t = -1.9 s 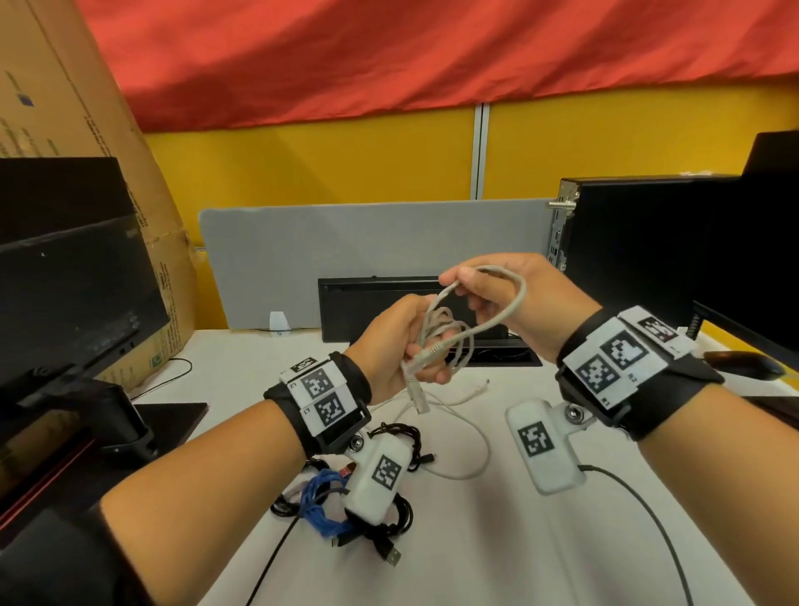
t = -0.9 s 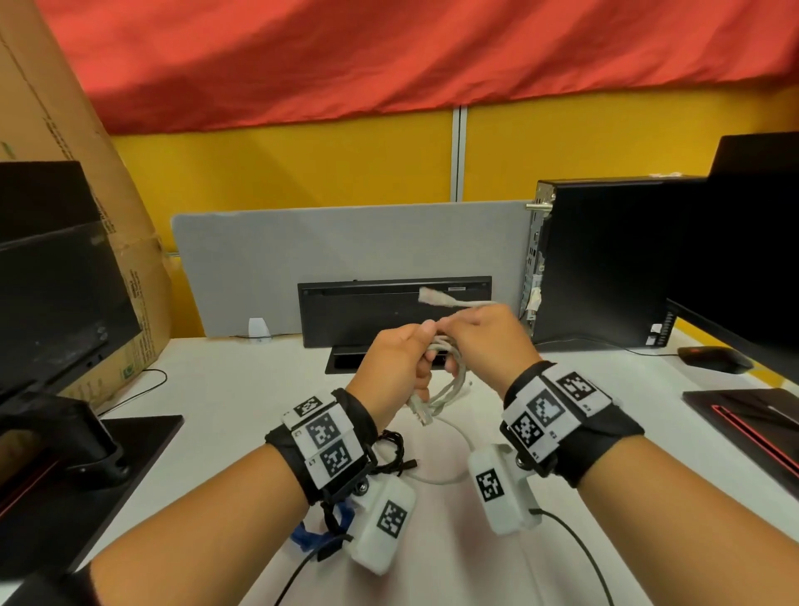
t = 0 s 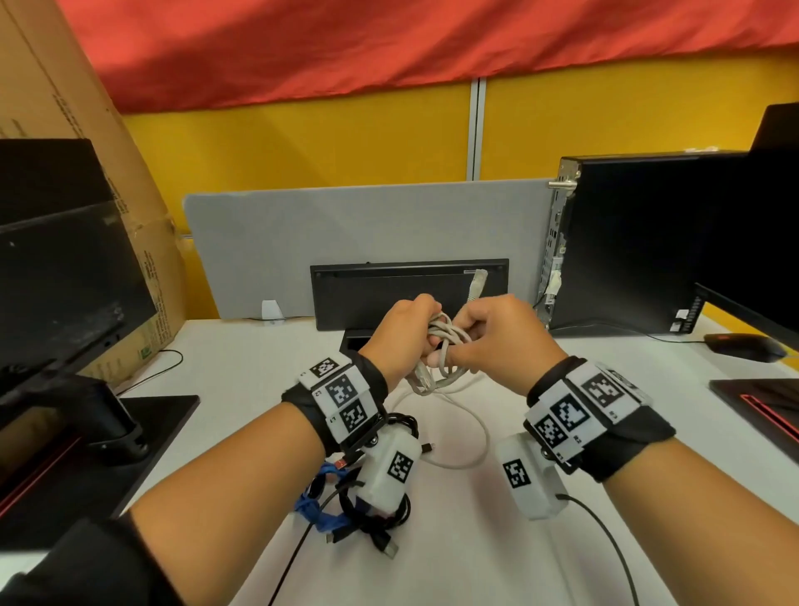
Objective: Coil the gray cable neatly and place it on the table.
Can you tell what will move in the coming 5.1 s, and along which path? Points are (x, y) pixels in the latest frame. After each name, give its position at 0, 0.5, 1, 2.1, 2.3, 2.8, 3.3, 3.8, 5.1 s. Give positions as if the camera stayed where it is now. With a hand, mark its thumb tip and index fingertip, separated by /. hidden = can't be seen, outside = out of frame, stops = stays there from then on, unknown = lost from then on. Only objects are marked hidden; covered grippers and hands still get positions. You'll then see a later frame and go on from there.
gray cable: (442, 352) (436, 321) (410, 309) (411, 306) (415, 306) (407, 300) (418, 305) (419, 308) (409, 295)
left hand: (434, 301)/(437, 334) (421, 288)/(423, 306) (394, 288)/(407, 304) (387, 273)/(400, 296) (391, 274)/(404, 297) (382, 273)/(395, 294) (398, 278)/(410, 300) (398, 279)/(406, 301) (385, 281)/(398, 298)
right hand: (426, 360)/(450, 347) (432, 282)/(425, 288) (446, 260)/(426, 268) (452, 282)/(441, 267) (444, 286)/(432, 273) (407, 301)/(402, 279) (424, 296)/(426, 268) (415, 323)/(408, 279) (454, 295)/(437, 296)

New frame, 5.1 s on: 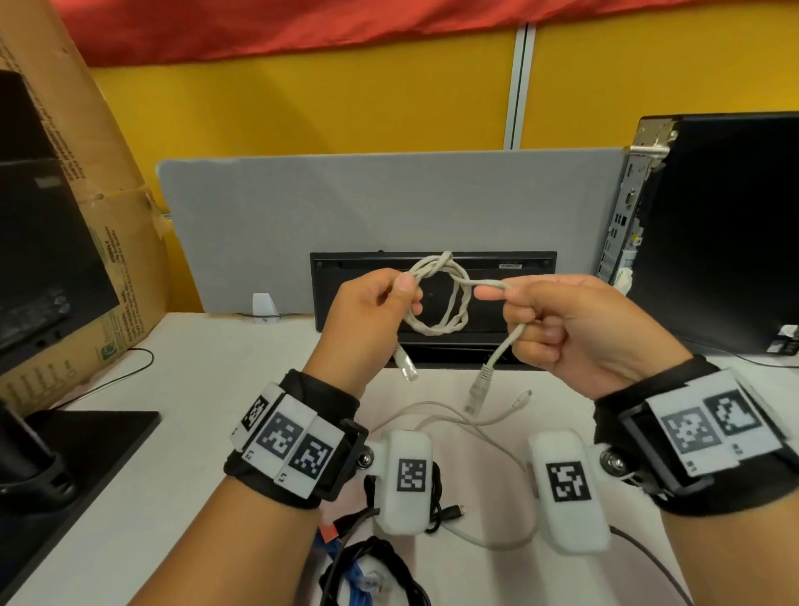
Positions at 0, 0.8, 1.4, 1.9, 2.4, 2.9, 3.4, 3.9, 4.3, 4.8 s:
gray cable: (438, 295) (454, 288) (450, 276) (452, 294) (466, 299) (467, 302) (460, 300) (457, 306) (452, 310) (453, 293)
left hand: (403, 273)/(421, 299) (417, 287)/(437, 305) (421, 277)/(437, 282) (421, 292)/(445, 287) (429, 298)/(457, 303) (429, 298)/(454, 313) (430, 294)/(442, 305) (421, 297)/(437, 319) (421, 300)/(438, 324) (436, 298)/(445, 312)
right hand: (505, 297)/(479, 298) (487, 298)/(483, 284) (472, 286)/(471, 270) (471, 301)/(463, 264) (489, 297)/(465, 253) (491, 323)/(468, 262) (462, 341)/(457, 323) (449, 335)/(470, 315) (462, 338)/(468, 308) (456, 325)/(471, 340)

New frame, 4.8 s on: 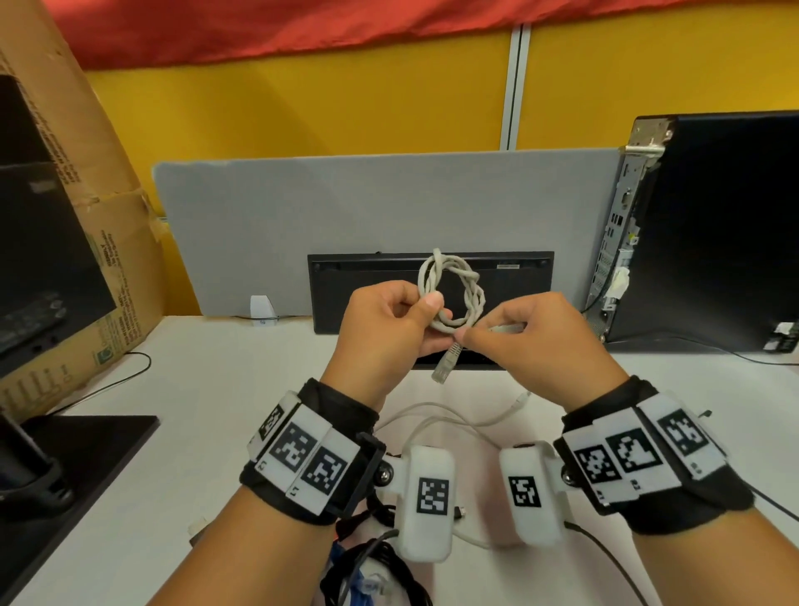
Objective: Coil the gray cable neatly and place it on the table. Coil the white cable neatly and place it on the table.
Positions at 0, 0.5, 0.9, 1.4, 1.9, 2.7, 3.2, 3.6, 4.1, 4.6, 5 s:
gray cable: (451, 294) (419, 300) (438, 391) (457, 604) (454, 547) stops
white cable: (462, 425) (462, 425) (462, 425) (462, 425) (484, 438) (578, 176) (546, 188) (459, 206) (486, 209) (497, 266) (495, 264)
small coiled black cable: (425, 509) (425, 509) (425, 509) (425, 509) (425, 509) (425, 509) (425, 509) (551, 466) (523, 442) stops
left hand: (434, 299)/(444, 312) (394, 296)/(400, 287) (407, 369)/(416, 373) (429, 552)/(440, 539) (417, 494)/(429, 468) (446, 204)/(448, 240) (341, 194)/(339, 228) (209, 188)/(210, 227) (378, 231)/(381, 265) (417, 264)/(418, 302) (422, 240)/(467, 249)
right hand: (455, 325)/(469, 341) (469, 328)/(474, 327) (493, 399)/(498, 409) (518, 586)/(514, 550) (549, 423)/(537, 434) (593, 159)/(586, 177) (633, 182)/(638, 202) (666, 216)/(670, 248) (531, 277)/(539, 198) (559, 253)/(544, 278) (516, 287)/(510, 316)

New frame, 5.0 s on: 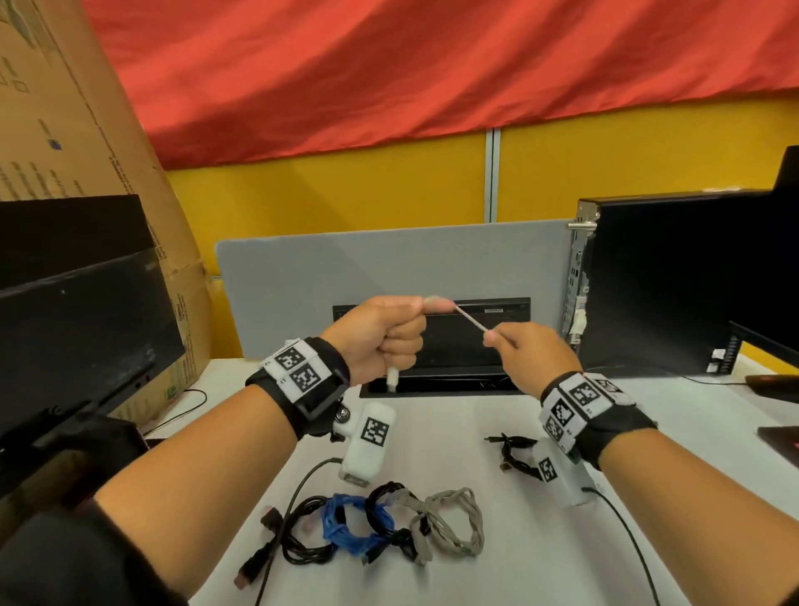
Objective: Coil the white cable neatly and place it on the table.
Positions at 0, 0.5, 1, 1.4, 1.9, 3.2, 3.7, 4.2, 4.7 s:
white cable: (468, 317) (410, 339) (408, 342) (439, 347) (436, 348) (438, 347) (431, 336) (409, 328) (427, 333)
left hand: (422, 304)/(451, 308) (396, 312)/(385, 289) (412, 330)/(437, 303) (427, 353)/(465, 338) (434, 329)/(468, 333) (443, 336)/(472, 334) (425, 316)/(462, 315) (404, 301)/(403, 279) (440, 336)/(445, 347)
right hand: (488, 330)/(487, 350) (440, 361)/(450, 377) (443, 359)/(436, 375) (452, 329)/(452, 339) (466, 316)/(452, 321) (448, 331)/(448, 325) (470, 313)/(458, 307) (438, 357)/(431, 370) (450, 351)/(452, 359)

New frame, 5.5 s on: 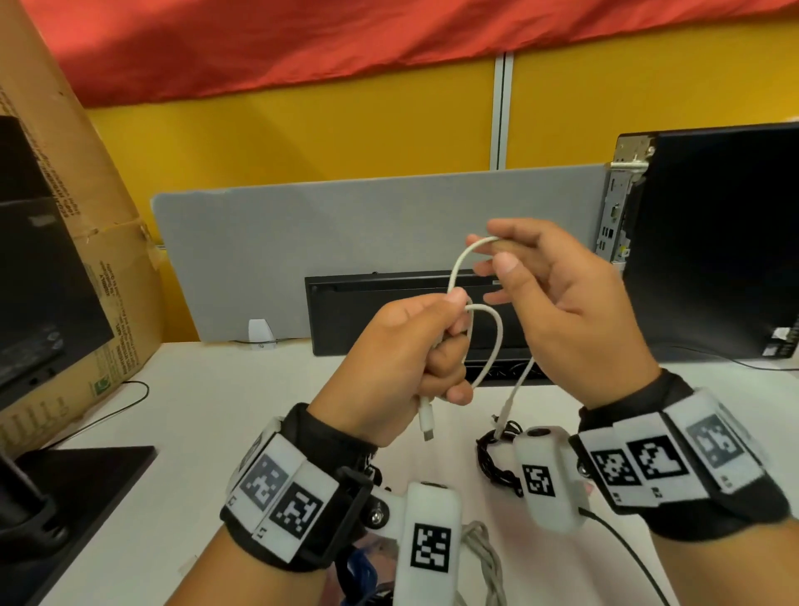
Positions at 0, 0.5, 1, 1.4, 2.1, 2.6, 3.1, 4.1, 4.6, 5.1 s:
white cable: (472, 331) (454, 320) (456, 341) (449, 344) (439, 332) (427, 341) (446, 330) (450, 325) (426, 313) (422, 315)
left hand: (462, 291)/(456, 336) (424, 278)/(447, 319) (435, 291)/(432, 343) (424, 288)/(434, 335) (413, 285)/(422, 321) (395, 289)/(408, 326) (409, 276)/(422, 314) (415, 273)/(431, 317) (383, 272)/(403, 302) (380, 274)/(404, 305)
right hand: (496, 257)/(489, 225) (460, 305)/(440, 252) (469, 310)/(446, 278) (451, 321)/(446, 319) (446, 324)/(433, 352) (488, 287)/(467, 301) (478, 298)/(458, 298) (443, 335)/(444, 337) (468, 306)/(460, 326) (495, 284)/(473, 306)

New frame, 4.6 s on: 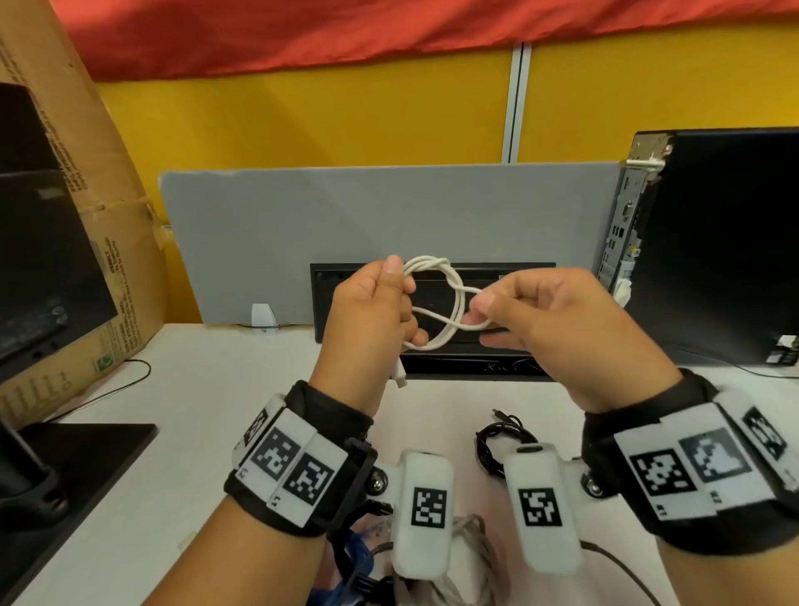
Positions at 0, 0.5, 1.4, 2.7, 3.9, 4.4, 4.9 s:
white cable: (434, 302) (431, 304) (424, 285) (449, 288) (443, 273) (446, 260) (447, 275)
left hand: (393, 259)/(412, 290) (390, 261)/(413, 294) (384, 254)/(411, 275) (417, 291)/(429, 278) (422, 288)/(434, 283) (433, 288)/(439, 279) (432, 297)/(443, 296)
right hand: (477, 297)/(469, 317) (507, 276)/(483, 297) (459, 291)/(452, 268) (493, 294)/(488, 309) (481, 289)/(485, 302) (474, 287)/(477, 288) (467, 297)/(508, 258)

